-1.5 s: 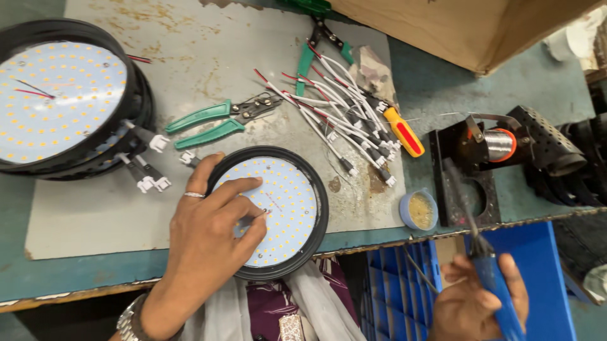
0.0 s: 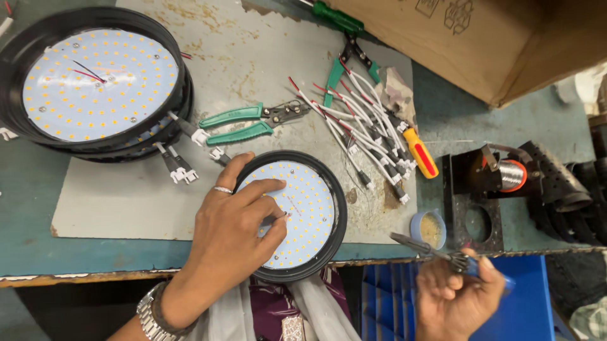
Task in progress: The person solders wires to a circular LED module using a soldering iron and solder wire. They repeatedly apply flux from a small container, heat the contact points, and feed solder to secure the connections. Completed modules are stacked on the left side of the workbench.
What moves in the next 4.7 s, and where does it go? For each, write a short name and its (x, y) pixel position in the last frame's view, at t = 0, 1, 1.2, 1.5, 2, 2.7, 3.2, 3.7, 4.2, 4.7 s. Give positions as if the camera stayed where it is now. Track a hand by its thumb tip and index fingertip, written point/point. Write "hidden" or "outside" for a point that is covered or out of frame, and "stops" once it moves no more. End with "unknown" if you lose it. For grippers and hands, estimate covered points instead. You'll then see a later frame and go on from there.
blue soldering iron: (461, 262) (420, 245) (412, 244) (405, 242) (417, 243) (407, 244) (410, 245) (405, 245) (401, 252) (407, 252)
right hand: (488, 263)/(465, 259) (438, 246)/(422, 240) (423, 240)/(416, 234) (412, 235)/(404, 231) (423, 236)/(417, 232) (414, 240)/(408, 235) (417, 240)/(413, 236) (409, 240)/(405, 234) (403, 245)/(399, 238) (410, 244)/(405, 237)

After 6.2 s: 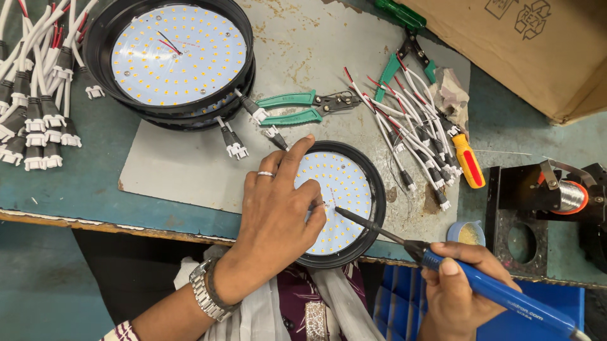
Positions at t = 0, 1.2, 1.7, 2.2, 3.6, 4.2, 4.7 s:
blue soldering iron: (443, 264) hidden hidden (489, 233) (376, 215) stops
round LED module in black housing: (326, 204) (172, 154) outside outside hidden hidden hidden
round LED module in black housing: (175, 53) (175, 53) (175, 53) (173, 52) (318, 217) stops
left hand: (319, 210)/(311, 203) (26, 116)/(22, 108) unknown

